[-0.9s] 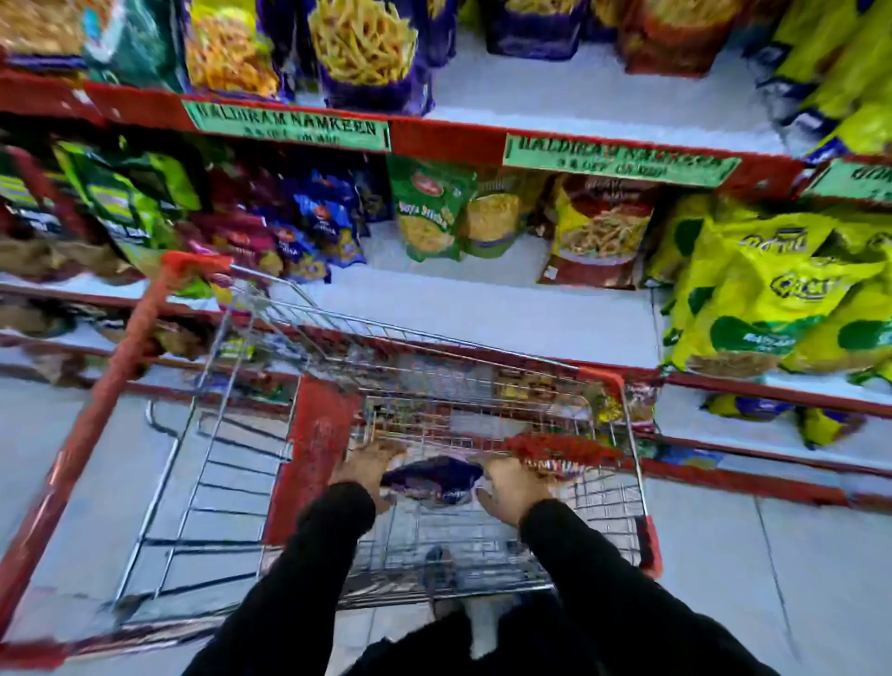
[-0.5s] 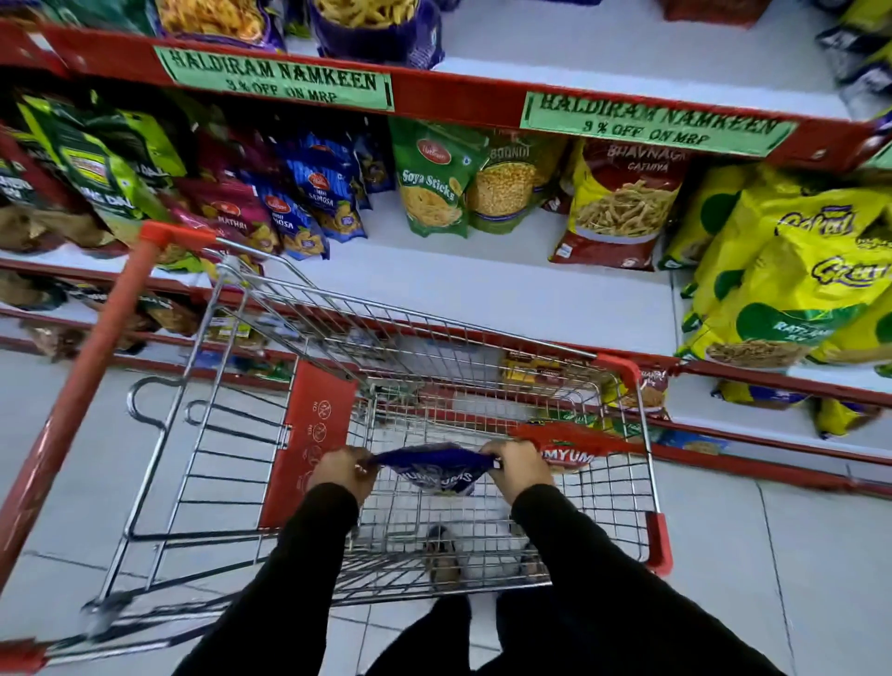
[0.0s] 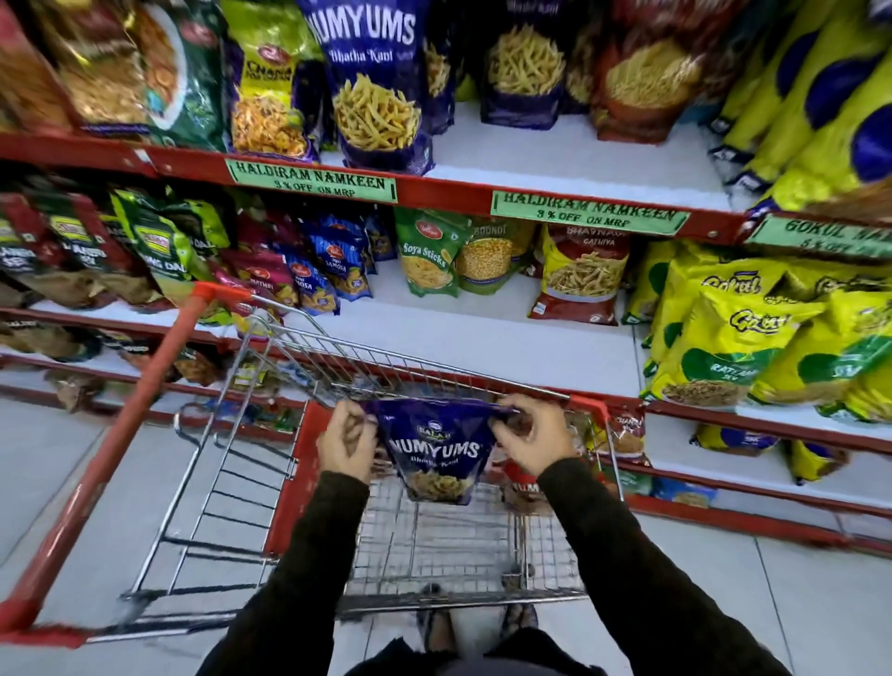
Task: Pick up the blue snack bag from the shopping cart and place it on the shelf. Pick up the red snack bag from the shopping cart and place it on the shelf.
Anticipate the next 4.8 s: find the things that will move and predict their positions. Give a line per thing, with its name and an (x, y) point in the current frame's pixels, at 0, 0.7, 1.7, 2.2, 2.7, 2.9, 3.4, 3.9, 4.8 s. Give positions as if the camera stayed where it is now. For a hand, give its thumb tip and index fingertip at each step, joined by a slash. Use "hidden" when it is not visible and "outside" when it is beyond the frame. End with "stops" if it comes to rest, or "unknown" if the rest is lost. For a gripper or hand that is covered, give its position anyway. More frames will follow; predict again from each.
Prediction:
blue Numyums snack bag: (435, 449) (574, 110) (537, 51) (527, 65) (519, 65) stops
red Numyums snack bag: (527, 485) (527, 485) (527, 485) (527, 485) (527, 485) (527, 485) (552, 471) (553, 473) (749, 176)
left hand: (368, 426)/(367, 424) outside/(476, 1) (491, 43)/(476, 63) (473, 87)/(459, 92) (473, 132)/(459, 119) (498, 215)/(505, 203) (496, 475)/(494, 446) (500, 459)/(500, 452) (656, 86)/(667, 92)
right hand: (491, 426)/(487, 416) outside (544, 95)/(566, 72) (545, 116)/(558, 107) (561, 146)/(587, 130) (585, 226)/(585, 215) (620, 498)/(594, 469) (603, 471)/(603, 465) (865, 110)/outside

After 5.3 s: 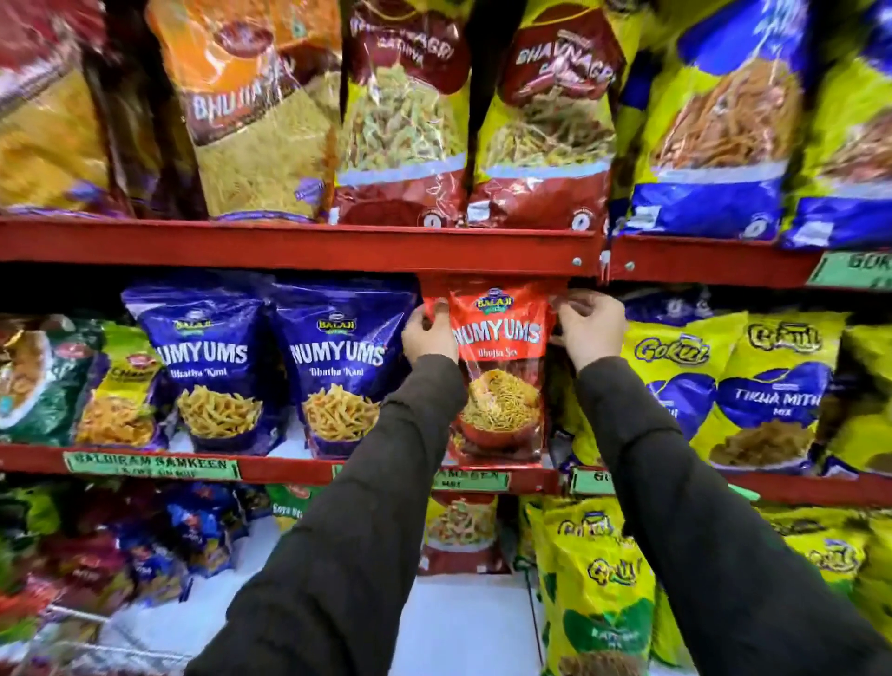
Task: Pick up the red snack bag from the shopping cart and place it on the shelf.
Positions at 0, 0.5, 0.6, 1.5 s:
red Numyums snack bag: (496, 365) (481, 346) (482, 345) (477, 376)
left hand: (442, 301)/(442, 308) (437, 313)/(419, 318) (434, 317)/(421, 326) (439, 391)/(436, 392)
right hand: (553, 306)/(553, 300) (531, 319)/(535, 312) (517, 319)/(528, 318) (515, 392)/(503, 405)

